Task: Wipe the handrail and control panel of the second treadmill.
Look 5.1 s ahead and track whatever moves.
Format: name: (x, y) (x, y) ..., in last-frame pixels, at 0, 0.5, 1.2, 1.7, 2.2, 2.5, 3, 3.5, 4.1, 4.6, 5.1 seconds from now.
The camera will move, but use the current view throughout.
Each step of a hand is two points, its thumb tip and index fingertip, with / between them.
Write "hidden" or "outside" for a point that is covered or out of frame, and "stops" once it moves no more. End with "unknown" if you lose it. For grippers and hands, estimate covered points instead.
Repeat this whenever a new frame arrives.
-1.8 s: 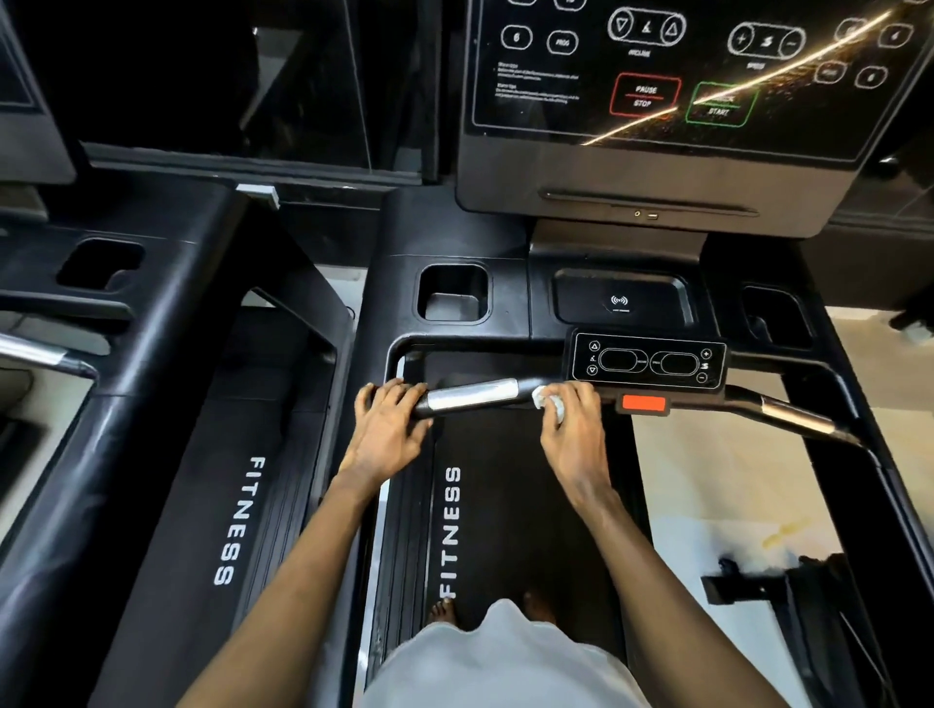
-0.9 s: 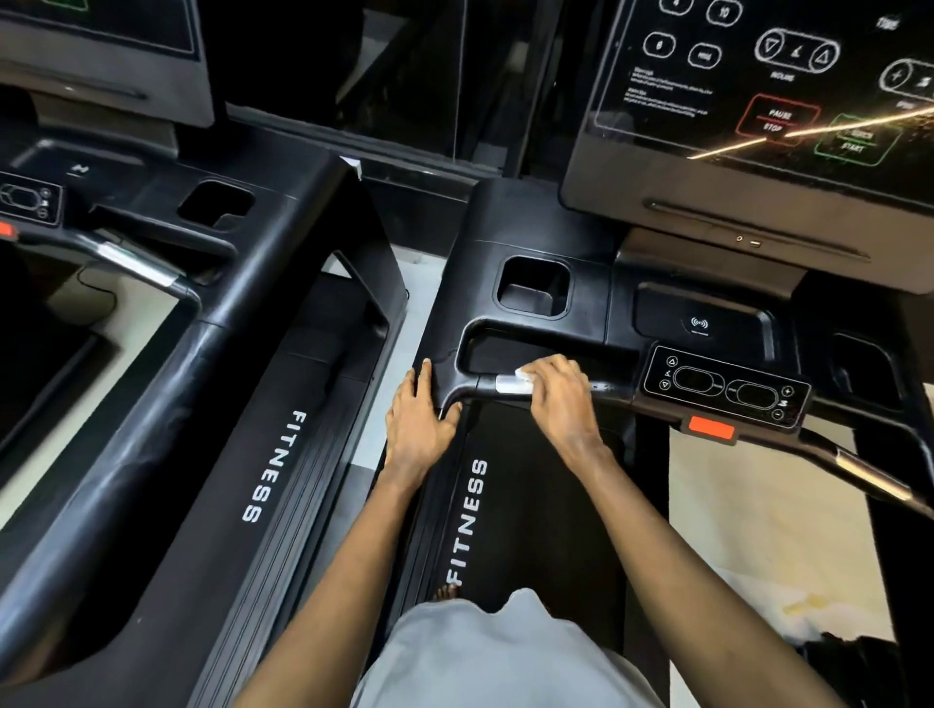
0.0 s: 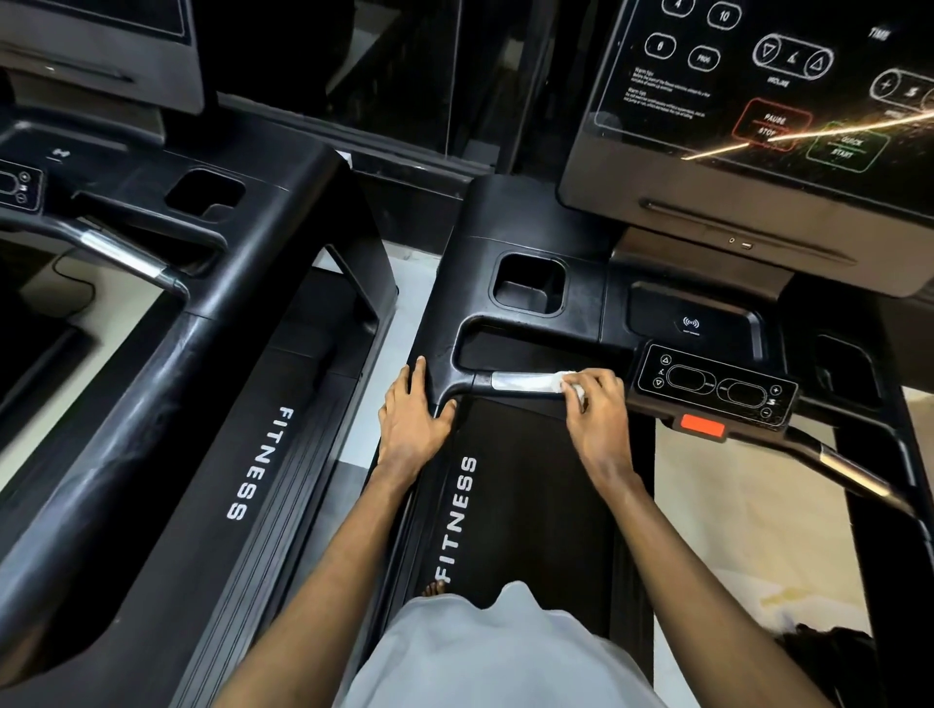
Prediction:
small white wipe: (574, 390) (548, 406) (509, 378) (538, 375) (568, 353) (631, 267) (737, 62) outside outside outside outside
left hand: (453, 403)/(417, 360) (452, 403)/(416, 360) (447, 389)/(417, 358) (491, 389)/(484, 360) (497, 386)/(494, 356) (521, 296)/(524, 275) (597, 120)/(577, 75) outside outside outside outside
right hand: (573, 386)/(569, 381) (539, 411)/(553, 405) (527, 383)/(512, 377) (555, 384)/(544, 378) (591, 353)/(579, 347) (655, 278)/(640, 269) (768, 61)/(749, 58) outside outside outside outside

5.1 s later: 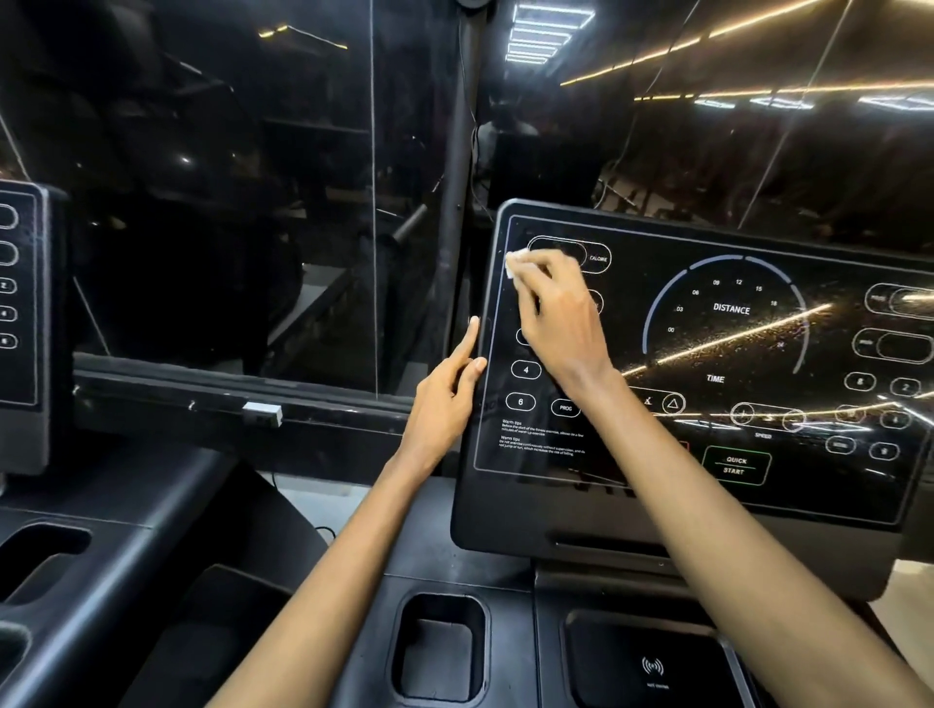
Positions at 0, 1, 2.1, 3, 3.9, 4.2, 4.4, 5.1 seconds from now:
small white wipe: (514, 263) (497, 259) (484, 455) (550, 493) (554, 389) (583, 298) (584, 267) (576, 246)
left hand: (477, 359)/(474, 318) (462, 368)/(475, 345) (475, 397)/(470, 361) (470, 437)/(464, 396) (528, 255)/(518, 190) (528, 252)/(524, 192) (524, 253)/(524, 192) (517, 249)/(525, 189)
right hand: (524, 276)/(513, 260) (480, 331)/(498, 268) (467, 530)/(479, 466) (517, 536)/(560, 488) (530, 417)/(575, 376) (550, 332)/(599, 289) (553, 307)/(602, 261) (537, 290)/(586, 242)

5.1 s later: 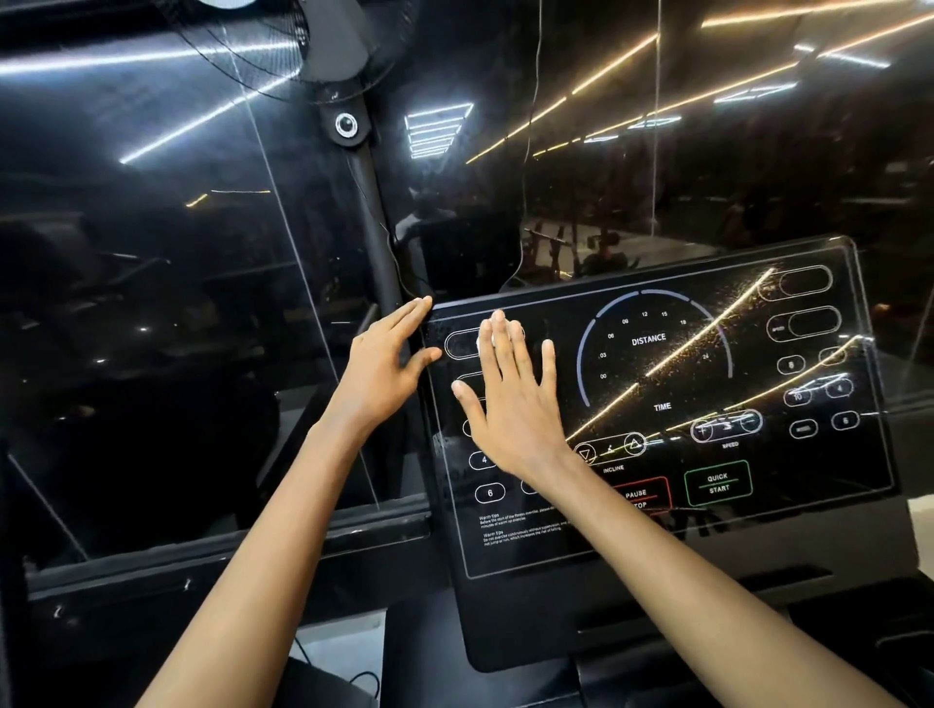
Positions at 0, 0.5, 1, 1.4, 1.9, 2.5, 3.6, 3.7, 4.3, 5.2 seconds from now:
small white wipe: (486, 333) (466, 349) (474, 313) (553, 388) (567, 529) (595, 606) (576, 346) (558, 333) (549, 311) (547, 332)
left hand: (436, 351)/(424, 297) (404, 345)/(424, 298) (413, 329)/(427, 295) (478, 343)/(459, 290) (471, 372)/(429, 324) (488, 468)/(432, 425) (485, 337)/(464, 289) stops
right hand: (465, 383)/(494, 326) (451, 410)/(460, 349) (472, 359)/(491, 305) (532, 435)/(570, 385) (541, 575)/(579, 521) (575, 652)/(614, 596) (544, 377)/(587, 331) (532, 362)/(572, 315) (529, 342)/(566, 296) (545, 365)/(573, 317)

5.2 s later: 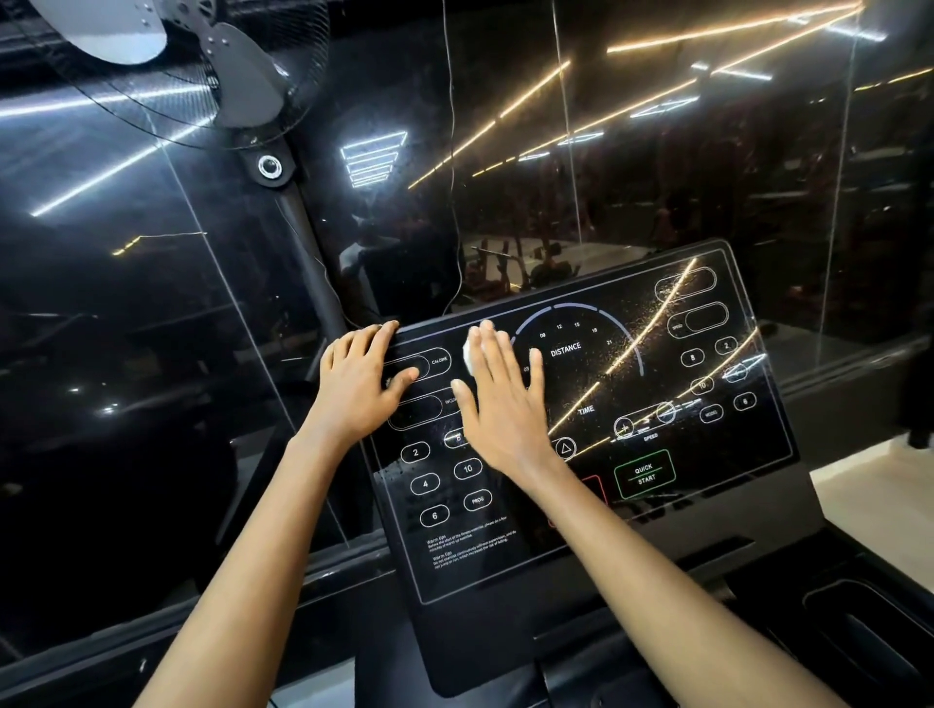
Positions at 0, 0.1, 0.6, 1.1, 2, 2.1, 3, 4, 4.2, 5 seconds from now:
small white wipe: (470, 353) (510, 388) (573, 534) (629, 517) (512, 353) (525, 333) (666, 530) (540, 309) (574, 302) (662, 506)
left hand: (410, 365)/(387, 317) (417, 369)/(400, 315) (470, 364)/(441, 307) (471, 362)/(444, 305) (458, 361)/(445, 304) (457, 361)/(445, 304) (509, 354)/(486, 297) (494, 339)/(490, 296) (495, 338)/(487, 296) (552, 329)/(536, 278)
right hand: (472, 384)/(492, 337) (494, 416)/(525, 370) (550, 570)/(592, 525) (590, 535)/(642, 506) (502, 378)/(535, 335) (505, 359)/(543, 321) (628, 538)/(682, 520) (527, 342)/(556, 300) (557, 332)/(591, 298) (631, 531)/(680, 497)

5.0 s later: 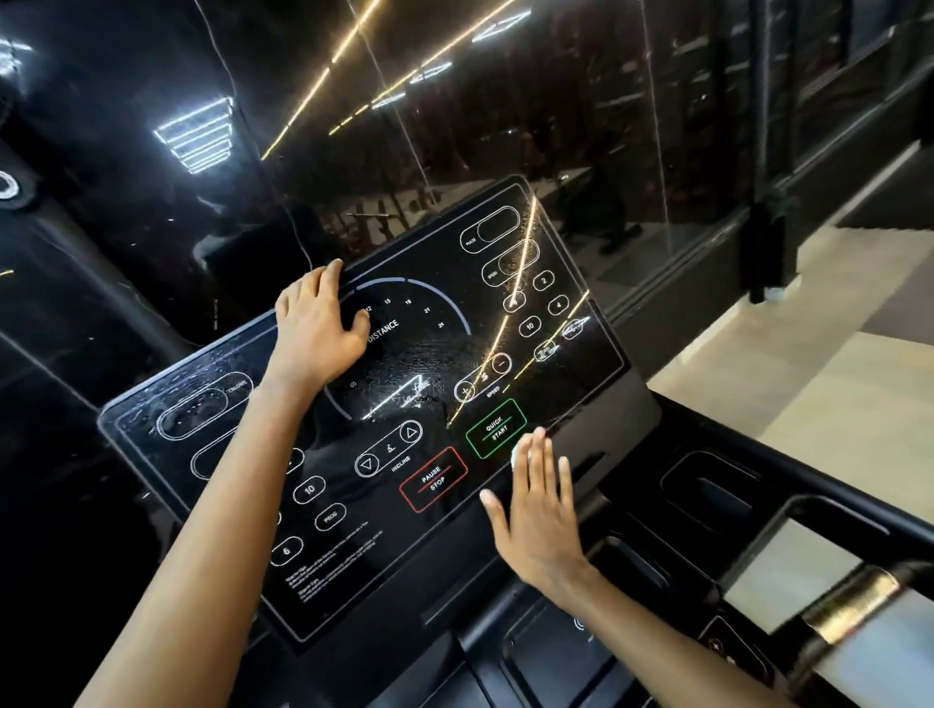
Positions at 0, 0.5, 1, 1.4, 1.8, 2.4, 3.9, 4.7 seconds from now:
small white wipe: (518, 454) (515, 413) (430, 278) (380, 266) (450, 286) (468, 211) (496, 364) (565, 299)
left hand: (362, 313)/(330, 261) (359, 312)/(332, 260) (341, 312)/(332, 263) (329, 307)/(336, 263) (341, 305)/(337, 264) (387, 283)/(373, 242) (441, 270)/(413, 219) (448, 281)/(424, 227)
right hand: (494, 488)/(533, 439) (484, 436)/(530, 396) (398, 302)/(436, 257) (370, 295)/(388, 243) (430, 312)/(459, 268) (452, 235)/(483, 195) (478, 396)/(506, 347) (547, 311)/(580, 282)

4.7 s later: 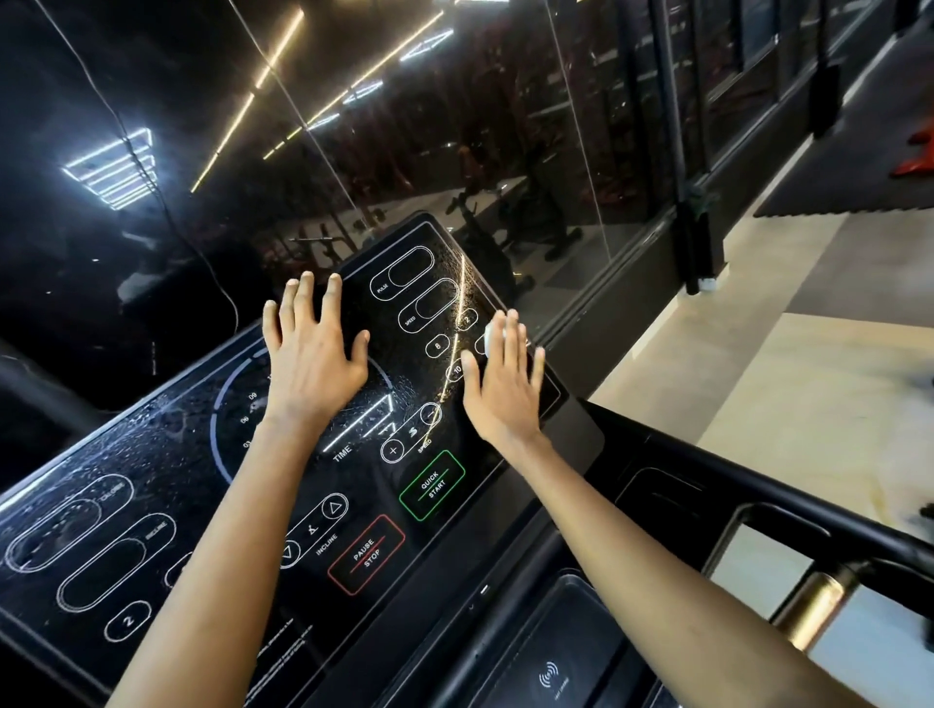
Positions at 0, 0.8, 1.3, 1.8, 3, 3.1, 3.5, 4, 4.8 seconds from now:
small white wipe: (490, 337) (530, 421) (516, 471) (541, 470) (453, 603) (452, 603) (403, 666) outside outside
left hand: (360, 334)/(326, 279) (392, 391)/(368, 339) (460, 597)/(430, 540) (460, 612)/(434, 555) outside outside outside outside outside
right hand: (472, 352)/(504, 317) (513, 438)/(542, 401) (501, 496)/(530, 447) (534, 488)/(548, 449) (466, 592)/(451, 597) (458, 600)/(446, 603) (416, 656)/(404, 663) outside outside

